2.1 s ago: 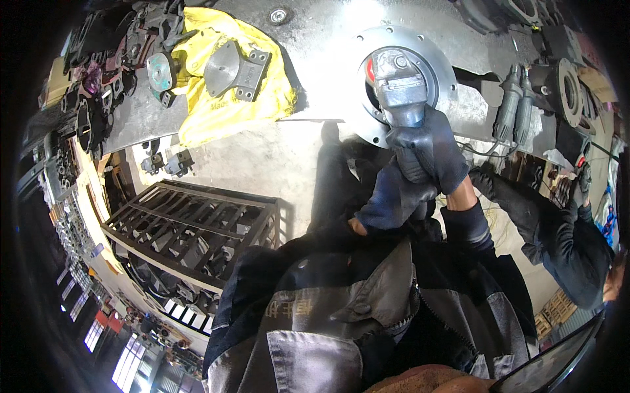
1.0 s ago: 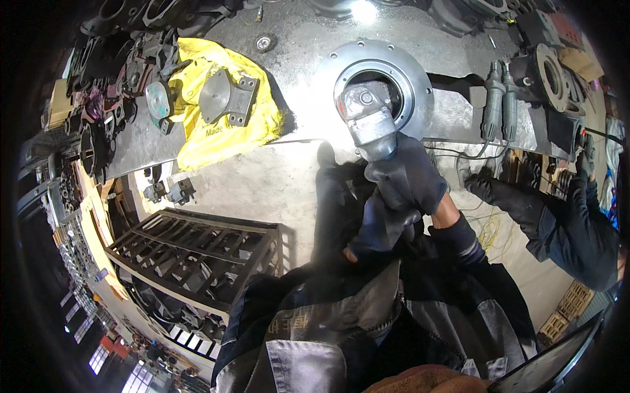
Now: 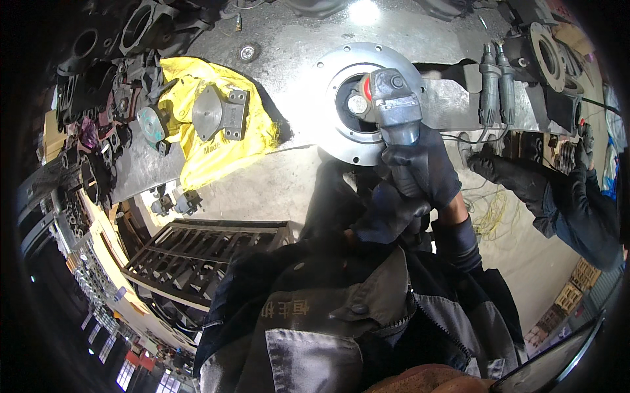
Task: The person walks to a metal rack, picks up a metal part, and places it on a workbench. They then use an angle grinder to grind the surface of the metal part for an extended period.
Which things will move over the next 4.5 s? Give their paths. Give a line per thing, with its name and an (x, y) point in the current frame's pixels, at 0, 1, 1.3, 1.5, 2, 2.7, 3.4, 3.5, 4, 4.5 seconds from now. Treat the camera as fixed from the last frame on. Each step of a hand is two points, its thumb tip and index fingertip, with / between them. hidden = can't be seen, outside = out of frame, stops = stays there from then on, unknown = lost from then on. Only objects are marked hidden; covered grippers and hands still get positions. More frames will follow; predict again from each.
angle grinder with red wire brush: (401, 133) (377, 157) (397, 160) (401, 158) (404, 140) (386, 127) stops
left hand: (422, 205)/(419, 187) (391, 204)/(403, 189) (400, 219)/(418, 193) (425, 210)/(419, 188) (428, 205)/(419, 176) (401, 171)/(406, 165) (406, 177)/(414, 164) (411, 175)/(411, 160) (400, 166)/(406, 154) (422, 177)/(415, 168)
right hand: (393, 154)/(393, 143) (375, 181)/(379, 168) (393, 184)/(394, 170) (399, 182)/(399, 163) (399, 163)/(402, 142) (379, 151)/(382, 133) (377, 141)/(375, 133) (378, 141)/(375, 132) (378, 138)/(378, 127) (378, 145)/(379, 133)

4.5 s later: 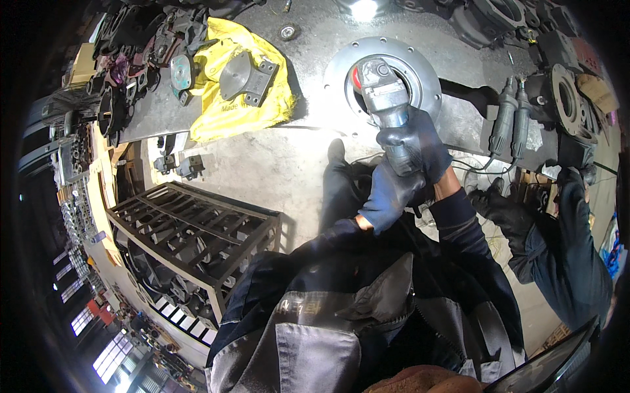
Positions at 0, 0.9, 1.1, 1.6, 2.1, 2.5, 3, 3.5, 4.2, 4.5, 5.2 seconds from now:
angle grinder with red wire brush: (391, 116) (393, 118) (393, 118) (395, 122) (396, 123) (398, 124) (400, 126) (400, 130) (396, 142) (388, 142) (388, 119)
left hand: (419, 175)/(415, 166) (428, 176)/(420, 157) (428, 175)/(422, 155) (420, 162)/(423, 150) (416, 161)/(423, 153) (417, 158)/(431, 151) (424, 166)/(430, 154) (440, 183)/(434, 162) (422, 202)/(421, 180) (407, 209)/(403, 182) (397, 188)/(393, 156)
right hand: (383, 133)/(387, 124) (387, 130)/(387, 123) (389, 136)/(390, 127) (390, 142)/(394, 127) (393, 142)/(395, 127) (393, 143)/(396, 124) (395, 145)/(400, 128) (397, 150)/(399, 134) (387, 165)/(391, 143) (378, 156)/(381, 145) (374, 133)/(377, 129)

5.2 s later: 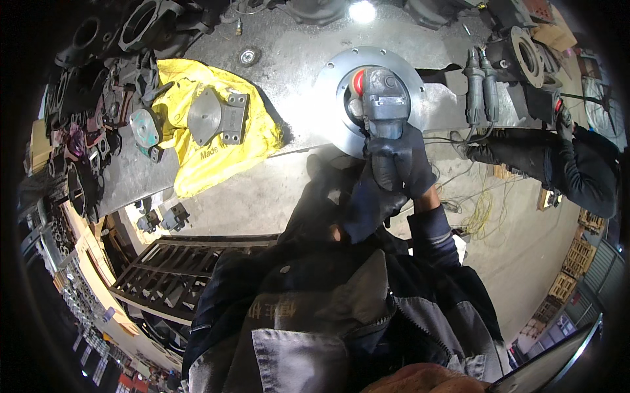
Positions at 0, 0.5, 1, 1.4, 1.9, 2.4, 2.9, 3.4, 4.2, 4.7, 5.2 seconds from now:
angle grinder with red wire brush: (386, 128) (381, 128) (379, 129) (380, 128) (377, 126) (361, 128) (361, 131) (365, 128) (369, 125) stops
left hand: (414, 192)/(399, 162) (412, 190)/(398, 164) (410, 188)/(396, 165) (409, 185)/(390, 160) (394, 187)/(388, 172) (379, 182)/(366, 165) (371, 166)/(365, 169) (381, 182)/(365, 171) (373, 193)/(359, 169) (370, 200)/(362, 175) (363, 196)/(354, 167)
right hand: (376, 145)/(376, 139) (375, 152)/(377, 143) (374, 150)/(374, 139) (376, 150)/(376, 139) (370, 149)/(373, 142) (359, 145)/(367, 133) (356, 151)/(364, 130) (365, 146)/(368, 131) (350, 143)/(361, 127) stops

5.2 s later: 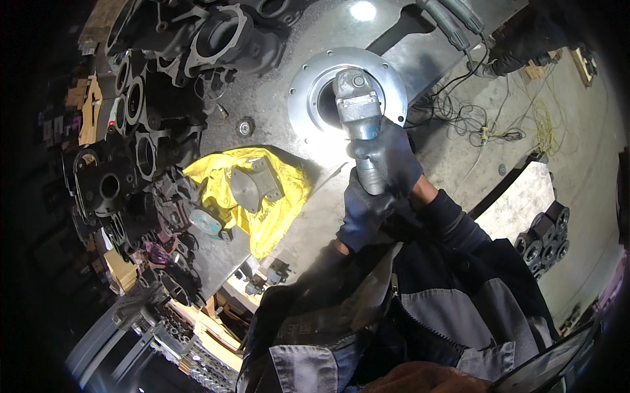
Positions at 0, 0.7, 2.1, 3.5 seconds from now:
angle grinder with red wire brush: (363, 127) (433, 101) (367, 116) (360, 119)
left hand: (392, 191)/(374, 168) (324, 82)/(298, 65) (430, 157)/(402, 147) (421, 162)/(398, 147)
right hand: (353, 151)/(356, 130) (423, 122)/(415, 112) (367, 135)/(362, 130) (364, 140)/(358, 128)

